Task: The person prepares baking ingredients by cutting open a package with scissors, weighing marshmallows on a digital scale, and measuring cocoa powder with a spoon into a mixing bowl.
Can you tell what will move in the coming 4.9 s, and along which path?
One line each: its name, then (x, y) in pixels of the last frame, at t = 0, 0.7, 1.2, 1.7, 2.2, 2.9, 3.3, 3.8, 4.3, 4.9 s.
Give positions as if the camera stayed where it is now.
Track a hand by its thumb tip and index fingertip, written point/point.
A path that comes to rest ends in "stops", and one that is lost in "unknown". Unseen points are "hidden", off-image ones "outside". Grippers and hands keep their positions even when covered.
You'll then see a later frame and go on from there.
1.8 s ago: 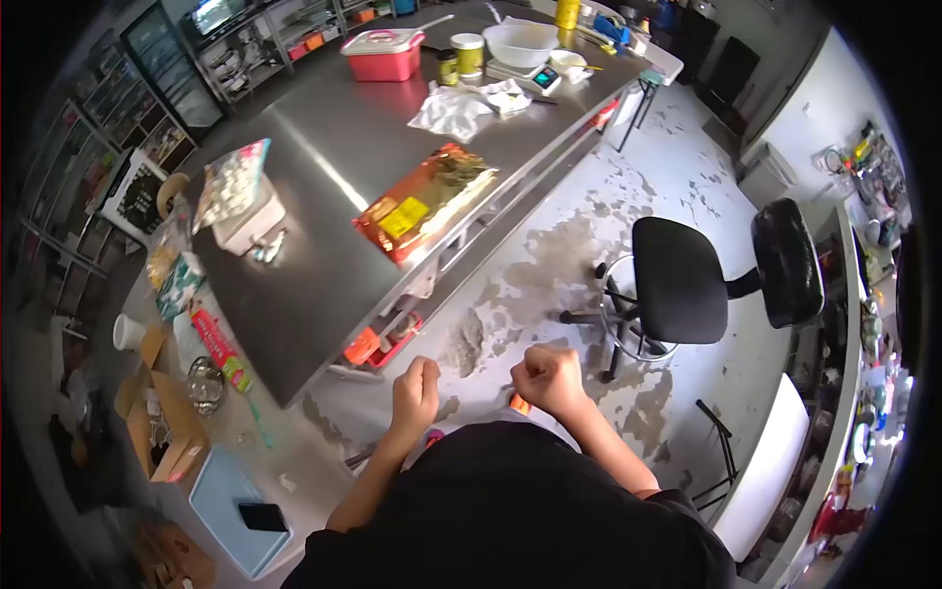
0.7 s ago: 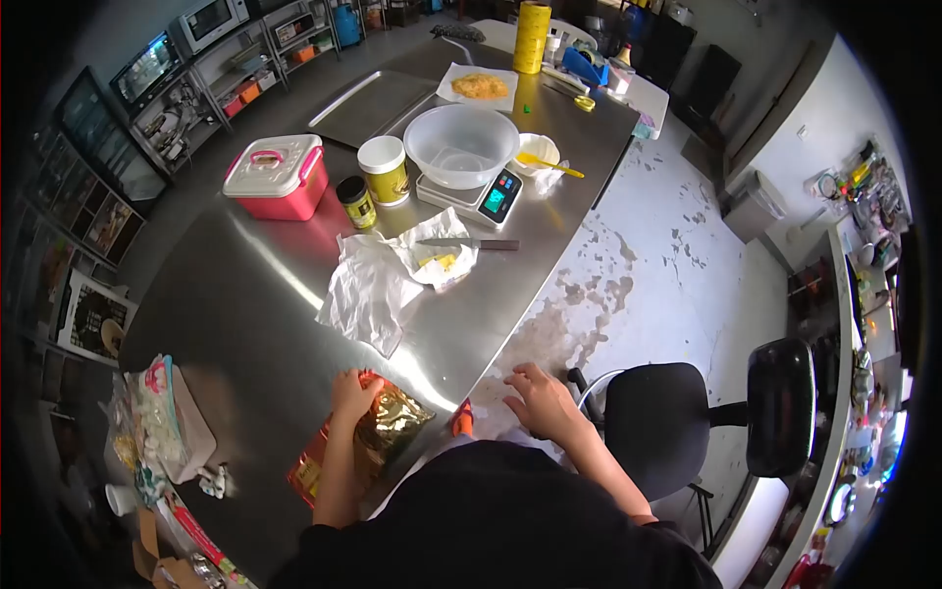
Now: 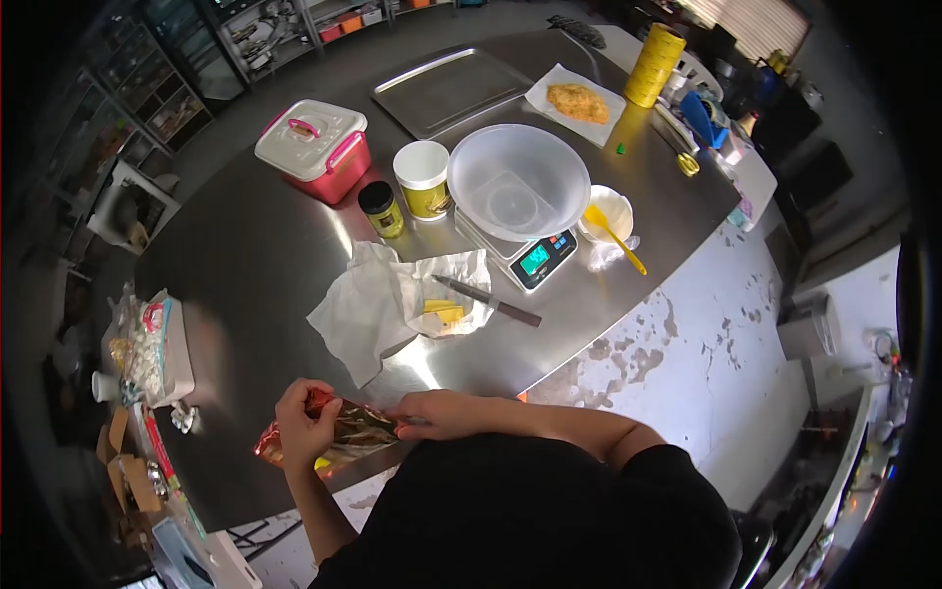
red and gold foil bag: (339, 436) (453, 389) (434, 409) (427, 392) (445, 382) (439, 404) (432, 408) (431, 417) (445, 390) (462, 346)
yellow-handled scissors: (679, 153) (679, 153) (679, 153) (679, 153) (679, 153) (679, 153) (680, 153) (673, 167) (669, 210) (588, 285)
left hand: (335, 402)/(325, 393) (454, 376)/(449, 372) (450, 409)/(451, 405) (403, 411)/(418, 394) (398, 374)/(413, 370) (459, 395)/(431, 389) (437, 391)/(399, 400) (429, 400)/(385, 413) (460, 377)/(413, 378) (452, 337)/(421, 315)
right hand: (406, 433)/(397, 416) (567, 347)/(566, 332) (561, 370)/(564, 356) (504, 377)/(510, 350) (490, 363)/(499, 350) (663, 181)/(663, 173) (678, 173)/(688, 164) (680, 172)/(686, 180) (679, 216)/(677, 206) (625, 339)/(604, 272)

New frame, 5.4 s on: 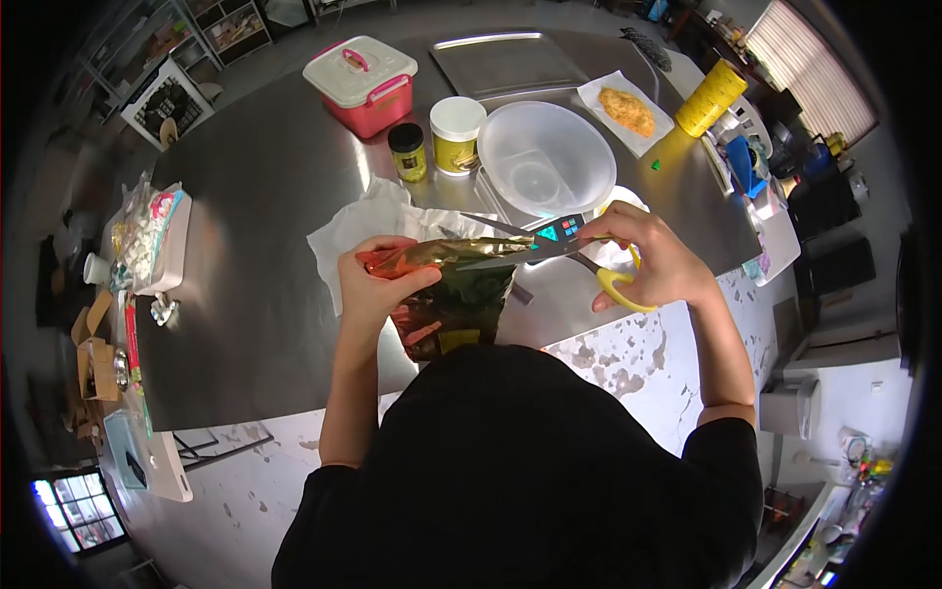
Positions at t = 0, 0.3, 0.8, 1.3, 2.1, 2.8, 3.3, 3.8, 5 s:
yellow-handled scissors: (567, 250) (557, 246) (558, 241) (556, 243) (531, 240) (506, 239) (506, 244) (478, 248) (433, 257)
left hand: (435, 272)/(413, 246) (435, 272)/(414, 248) (437, 267)/(415, 245) (434, 268)/(413, 246) (437, 267)/(418, 244) (368, 253)/(389, 247) (359, 252)/(362, 257) (395, 278)/(358, 237) (408, 283)/(376, 216)
right hand: (601, 306)/(589, 237) (592, 302)/(580, 235) (595, 298)/(582, 230) (594, 291)/(583, 229) (568, 285)/(558, 229) (554, 286)/(543, 231) (546, 289)/(536, 236) (531, 294)/(515, 233) (488, 301)/(485, 242)

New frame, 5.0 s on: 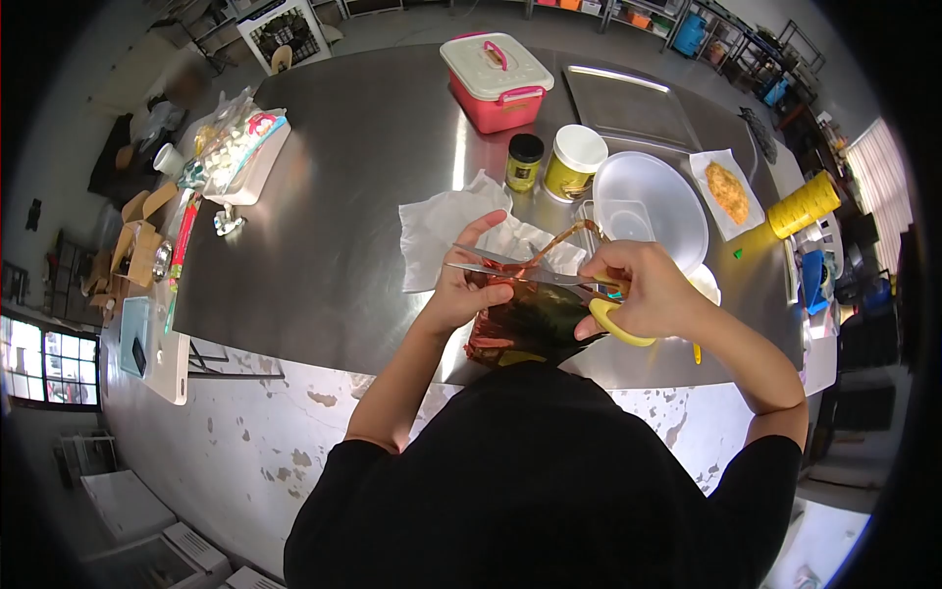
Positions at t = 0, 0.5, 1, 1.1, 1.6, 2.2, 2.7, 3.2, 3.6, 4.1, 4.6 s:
red and gold foil bag: (527, 317) (530, 318) (527, 321) (530, 322) (549, 336) (537, 376) (532, 381) (527, 376) (475, 314) (367, 293) (364, 298)
yellow-handled scissors: (556, 281) (549, 283) (544, 288) (547, 289) (619, 274) (565, 350) stops
red foil strip: (556, 240) (555, 244) (550, 245) (547, 237) (517, 232) (544, 313) (510, 330) (533, 301) (591, 305) (586, 295) (585, 293)
left hand: (512, 293)/(498, 217) (514, 306)/(522, 243) (506, 317)/(518, 260) (505, 317)/(515, 260) (505, 333)/(505, 269) (515, 390)/(530, 333) (511, 394)/(520, 327) (519, 388)/(507, 321) (453, 330)/(425, 296) (335, 257)/(330, 251) (340, 260)/(327, 264)
right hand: (582, 336)/(595, 281) (576, 338)/(589, 286) (573, 339)/(580, 295) (578, 338)/(583, 295) (614, 310)/(616, 286) (577, 364)/(578, 348) (553, 345)/(556, 314) (553, 322)/(551, 314) (601, 334)/(609, 320) (572, 327)/(580, 308) (572, 326)/(582, 311)

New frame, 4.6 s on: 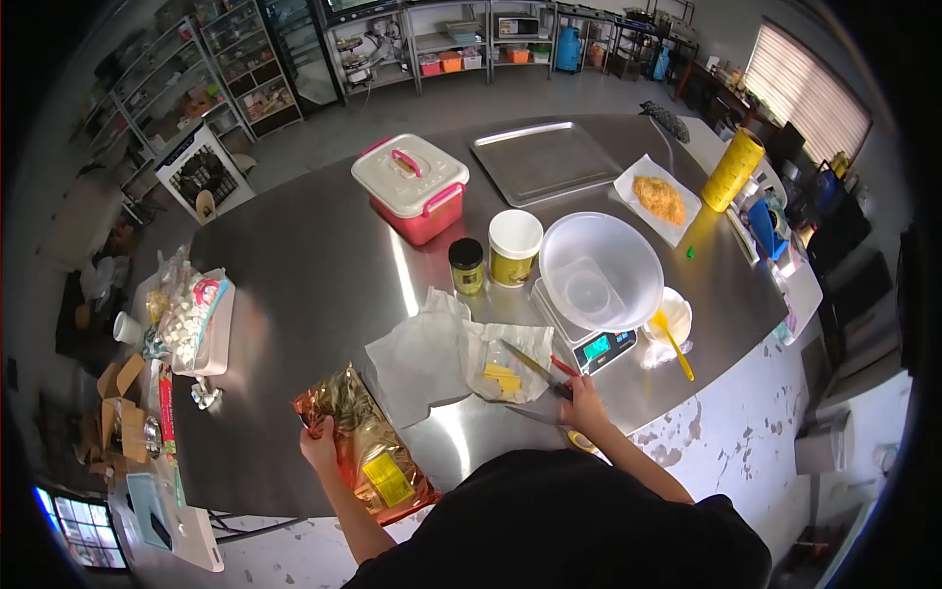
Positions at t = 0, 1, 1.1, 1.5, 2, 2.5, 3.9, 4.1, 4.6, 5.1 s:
dark-handled knife: (545, 375) (539, 378) (542, 374) (539, 373) (520, 363) (454, 344) (465, 377) (486, 377) (500, 367) (499, 376)
white paper towel: (418, 358) (418, 358) (430, 350) (439, 357) (402, 324) (430, 314) (425, 353) (364, 336) (437, 354) (438, 356)
left hand: (330, 418)/(318, 423) (400, 339)/(400, 324) (407, 322)/(406, 311) (422, 350)/(418, 336) (386, 308)/(385, 301) (402, 334)/(420, 316) (414, 332)/(412, 344) (362, 321)/(361, 333) (476, 373)/(480, 368) (482, 372)/(487, 374)
right hand: (565, 402)/(569, 385) (554, 394)/(542, 408) (557, 392)/(546, 406) (554, 390)/(544, 402) (533, 385)/(527, 390) (477, 378)/(478, 373) (492, 413)/(499, 398) (515, 409)/(517, 398) (534, 379)/(511, 405) (528, 389)/(509, 412)

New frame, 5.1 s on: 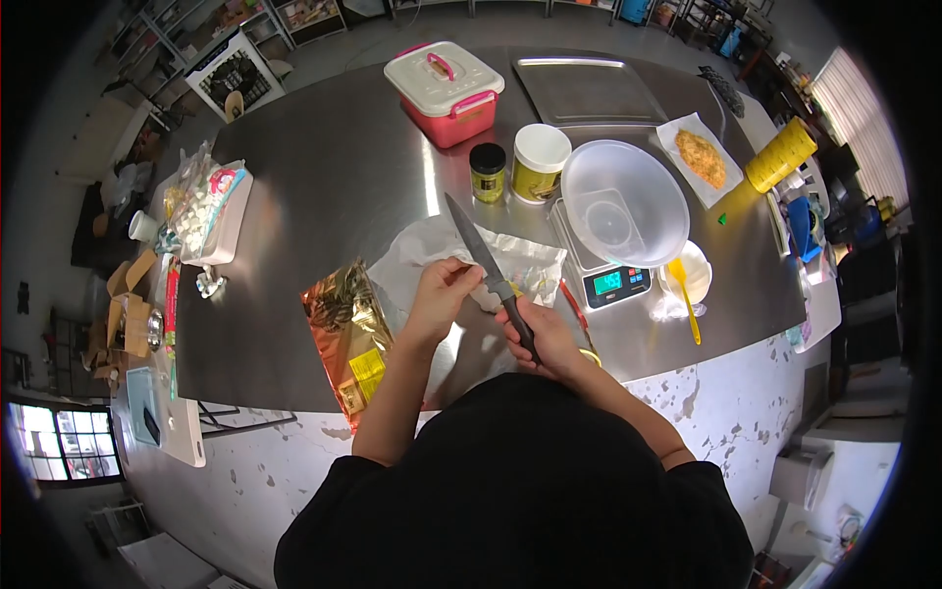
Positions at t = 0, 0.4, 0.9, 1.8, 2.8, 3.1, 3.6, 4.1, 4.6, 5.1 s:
dark-handled knife: (496, 278) (482, 289) (557, 285) (590, 316) (746, 280) (745, 275) (753, 210) (714, 193) (737, 198) (708, 192)
white paper towel: (439, 250) (412, 245) (443, 257) (547, 364) (684, 316) (705, 317) (713, 217) (675, 213) stops
small green cap: (723, 218) (723, 218) (723, 218) (723, 218) (723, 218) (723, 218) (723, 218) (723, 218) (722, 220) (678, 219)
left hand: (480, 270)/(484, 275) (437, 233)/(442, 237) (417, 285)/(426, 241) (563, 390)/(567, 363) (675, 326)/(672, 318) (713, 325)/(708, 313) (708, 341)/(704, 319) (694, 349)/(689, 329) (699, 351)/(697, 332) (668, 337)/(655, 327)
right hand: (524, 297)/(500, 319) (511, 313)/(498, 333) (561, 326)/(555, 332) (552, 370)/(570, 363) (710, 320)/(720, 322) (721, 320)/(729, 318) (725, 231)/(732, 237) (700, 222)/(702, 222) (720, 221)/(727, 224) (691, 220)/(693, 221)

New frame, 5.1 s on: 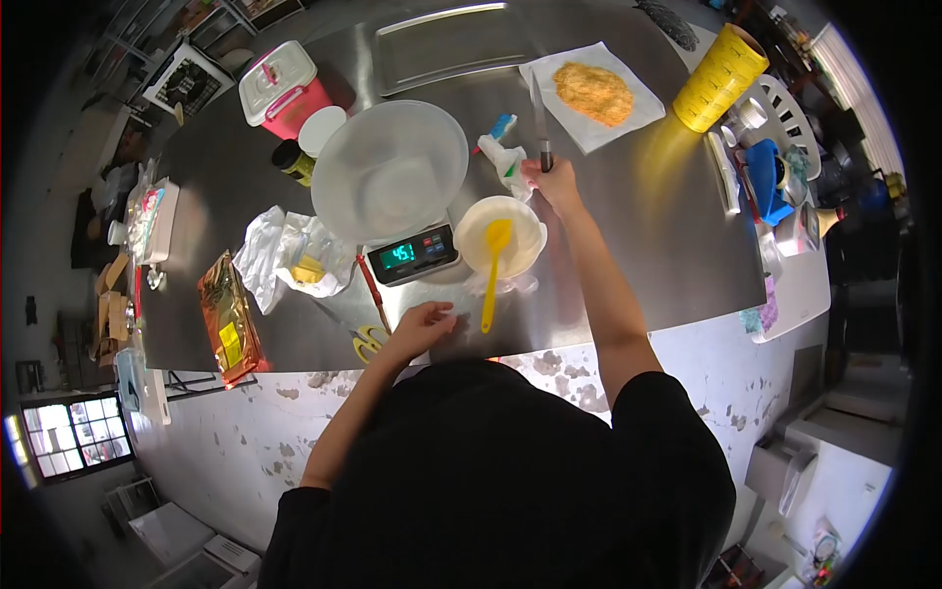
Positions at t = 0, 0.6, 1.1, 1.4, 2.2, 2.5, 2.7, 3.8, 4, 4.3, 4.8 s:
red and gold foil bag: (230, 318) (230, 318) (230, 318) (230, 318) (230, 318) (230, 318) (230, 318) (220, 292) (220, 295) (220, 295) hidden
dark-handled knife: (542, 130) (575, 213) (637, 230) (416, 164) (245, 181) (245, 190) (232, 236) (255, 307) (255, 307) (255, 307) hidden
small white bowl: (499, 237) (500, 243) (520, 231) (332, 217) (231, 205) stops
yellow spatula: (493, 269) (488, 274) (486, 278) (298, 271) (217, 226) (216, 227) (217, 228) (217, 228) (217, 228) (217, 228) hidden
clear plastic wrap: (500, 283) (503, 289) (520, 295) (338, 285) (213, 240) (206, 240) (202, 239) hidden hidden hidden hidden
small green cap: (512, 171) (497, 188) (497, 188) (497, 188) (497, 188) (497, 188) (497, 188) (497, 188) (497, 188) (497, 188) hidden
left hand: (453, 320)/(451, 306) (467, 276)/(481, 275) (454, 285)/(482, 270) (267, 283)/(297, 263) (195, 240)/(209, 229) (186, 251)/(201, 238) (174, 273)/(183, 264) (210, 291)/(199, 282) (224, 304)/(230, 312) (382, 370)/(390, 364) (677, 442)/(708, 418)
right hand: (522, 169)/(530, 171) (541, 255)/(559, 256) (572, 258)/(603, 262) (363, 232)/(390, 225) (225, 215)/(231, 213) (226, 222)/(234, 225) (220, 261)/(231, 261) (265, 340)/(265, 332) (289, 352)/(296, 357) (432, 387)/(435, 388) (694, 458)/(725, 442)

